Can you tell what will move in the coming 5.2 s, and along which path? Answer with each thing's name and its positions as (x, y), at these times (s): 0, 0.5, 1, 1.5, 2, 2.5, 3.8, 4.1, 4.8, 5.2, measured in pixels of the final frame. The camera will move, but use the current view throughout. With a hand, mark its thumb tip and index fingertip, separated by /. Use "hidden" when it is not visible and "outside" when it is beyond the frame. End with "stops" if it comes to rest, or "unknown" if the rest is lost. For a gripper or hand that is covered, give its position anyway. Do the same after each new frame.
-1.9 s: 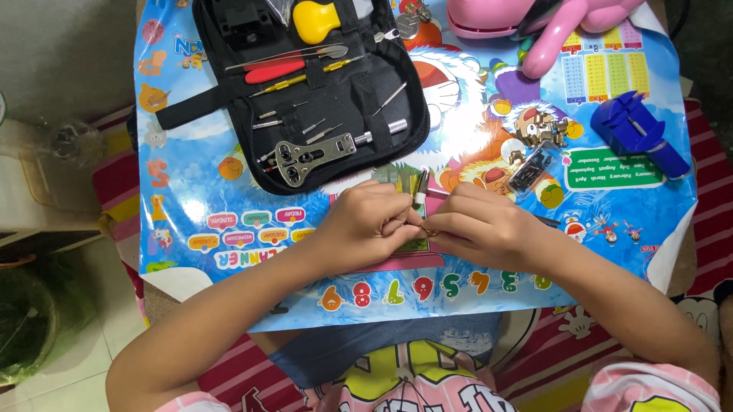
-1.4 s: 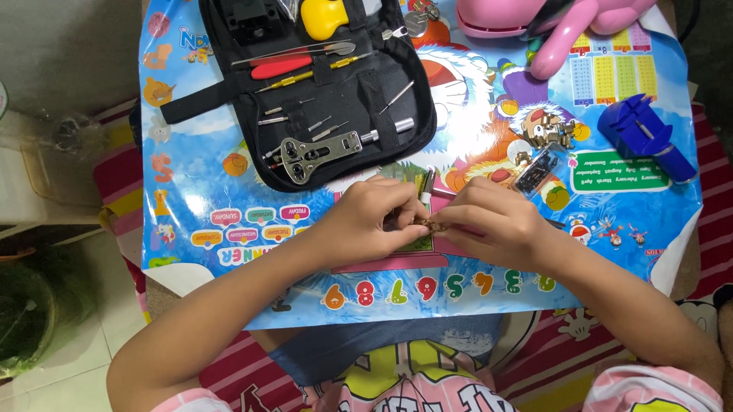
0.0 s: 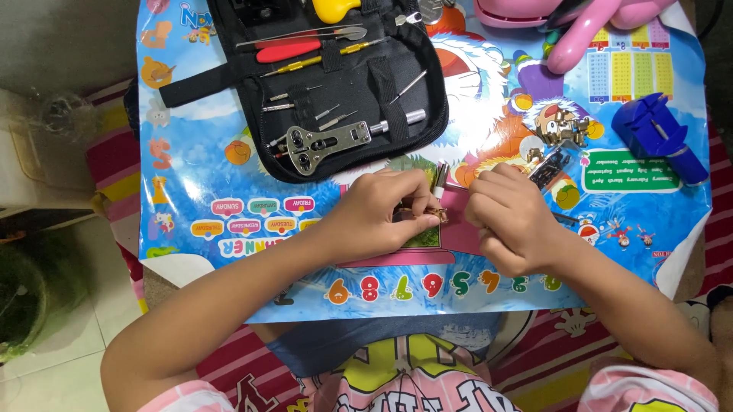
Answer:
left hand: (436, 220)/(419, 215) (434, 215)/(418, 216) (436, 212)/(416, 218) (436, 216)/(423, 224) (441, 212)/(444, 212) (433, 203)/(431, 208) (434, 202)/(436, 204) (436, 200)/(439, 199) (430, 201)/(434, 202) (431, 199)/(433, 203)
right hand: (481, 228)/(479, 230) (456, 216)/(452, 213) (458, 216)/(452, 211) (457, 215)/(453, 209) (455, 215)/(450, 210) (448, 221)/(443, 212) (448, 218)/(449, 211) (451, 215)/(449, 208) stops

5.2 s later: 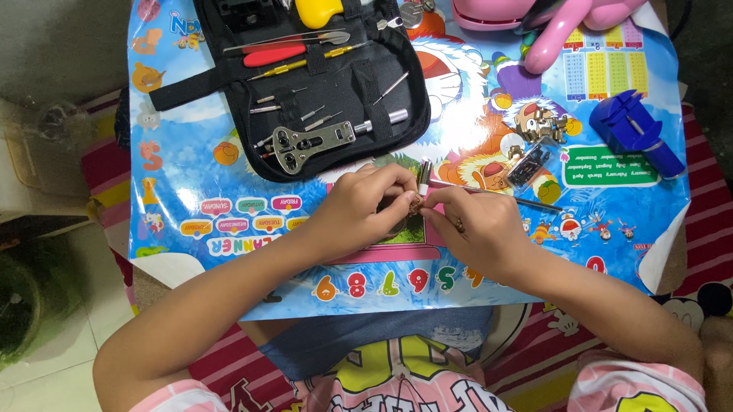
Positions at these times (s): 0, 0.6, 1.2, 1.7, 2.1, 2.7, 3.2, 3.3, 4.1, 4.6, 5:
small gold watch clasp: (459, 225) (457, 226) (458, 227) (460, 223) (461, 220) (464, 216) (470, 201) (470, 198) (448, 193) hidden hidden
right hand: (437, 207)/(430, 202) (434, 209)/(428, 205) (433, 210)/(429, 204) (432, 209)/(429, 205) (448, 202)/(447, 190) (437, 201)/(453, 169) (474, 209)/(456, 156) (493, 223)/(465, 156) (459, 191)/(447, 165) (450, 202)/(459, 166) (444, 192)/(448, 196)

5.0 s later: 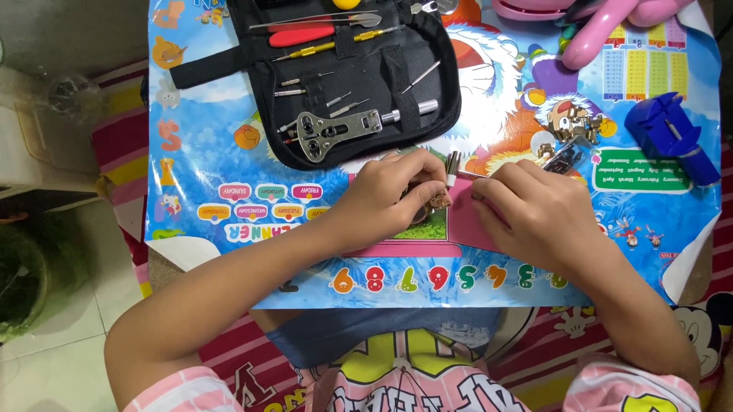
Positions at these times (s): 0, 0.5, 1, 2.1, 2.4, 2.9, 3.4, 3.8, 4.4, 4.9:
wristwatch with gold metal fittings: (432, 203) (432, 203) (431, 205) (433, 208) (437, 208) (436, 205) (438, 211) (436, 216) stops
small gold watch clasp: hidden hidden (477, 205) (464, 208) (455, 205) (449, 203) (446, 210) (454, 211) (445, 218) (444, 219)
left hand: (443, 185)/(440, 187) (444, 183)/(446, 185) (443, 183)/(444, 185) (445, 189)/(444, 191) (445, 189)/(446, 191) (443, 189)/(443, 189) (440, 195)/(444, 192) (440, 199)/(438, 200) (440, 202)/(432, 201) (440, 202)/(431, 201)
right hand: (474, 189)/(478, 194) (481, 206)/(478, 193) (472, 213)/(476, 193) (469, 198)/(454, 201) (460, 193)/(452, 192) (456, 193)/(453, 191) (453, 199)/(454, 197) (462, 197)/(460, 201) (452, 209)/(454, 209) (462, 216)/(452, 209)

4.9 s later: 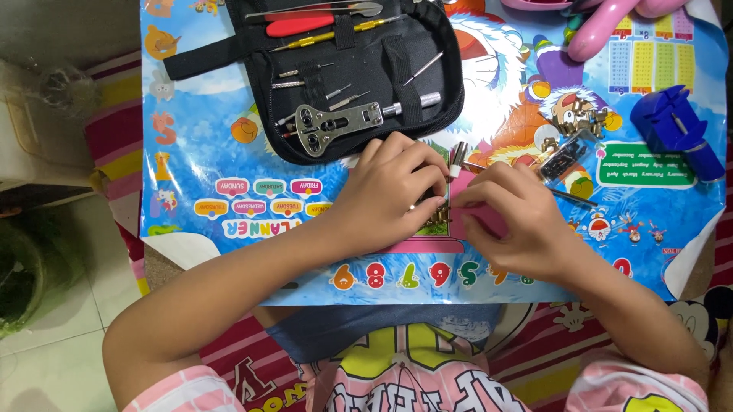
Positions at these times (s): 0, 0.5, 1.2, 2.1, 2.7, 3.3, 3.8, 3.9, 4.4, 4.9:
wristwatch with gold metal fittings: (434, 213) (433, 215) (432, 214) (417, 210) stops
left hand: (439, 197)/(430, 196) (439, 198)/(431, 197) (439, 198)/(433, 197) (421, 217)/(416, 205) (424, 210)/(421, 208) (423, 216)/(419, 212) stops
right hand: (461, 211)/(452, 204) (453, 215)/(450, 205) (446, 218)/(451, 204) (450, 214)/(448, 199) (447, 209)/(447, 200) (451, 227)/(446, 205) (451, 228)/(441, 205) (452, 227)/(440, 205) (450, 226)/(444, 207) (442, 222)/(446, 210)

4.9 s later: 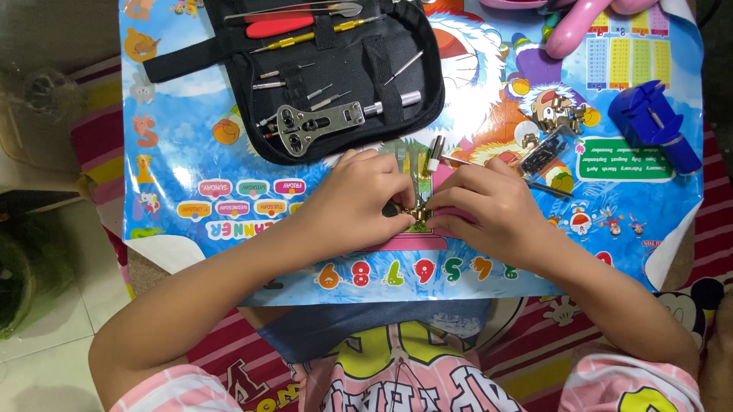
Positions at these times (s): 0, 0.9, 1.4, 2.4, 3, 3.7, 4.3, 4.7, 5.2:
small gold watch clasp: (421, 213) (423, 208) (422, 207) (423, 211) (424, 213) (435, 204) (438, 196) stops
left hand: (409, 212)/(404, 209) (408, 211)/(404, 208) (408, 212)/(405, 209) (409, 212)/(405, 209) (415, 219)/(414, 212) (430, 209)/(435, 200) (436, 200)/(435, 190) stops
right hand: (427, 218)/(430, 206) (430, 216)/(428, 188) (423, 217)/(421, 191) (428, 217)/(432, 197) (428, 215)/(430, 205) (444, 203)/(439, 200) (445, 190)/(445, 188) stops

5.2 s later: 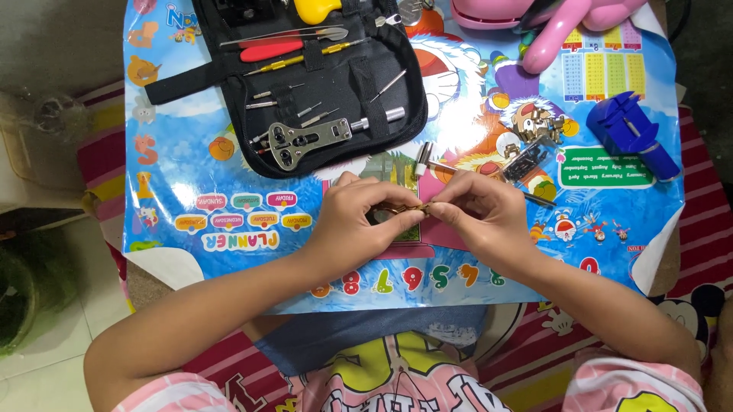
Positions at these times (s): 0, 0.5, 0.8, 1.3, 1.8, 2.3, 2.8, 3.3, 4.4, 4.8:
right hand: (433, 204)/(431, 204) (430, 205)/(428, 205) (429, 206)/(428, 206) (427, 205)/(425, 205) (426, 206)/(424, 206) (434, 206)/(432, 205) (603, 136)/(576, 137) (580, 122)/(569, 120) (551, 125)/(554, 121) (619, 97)/(627, 97)

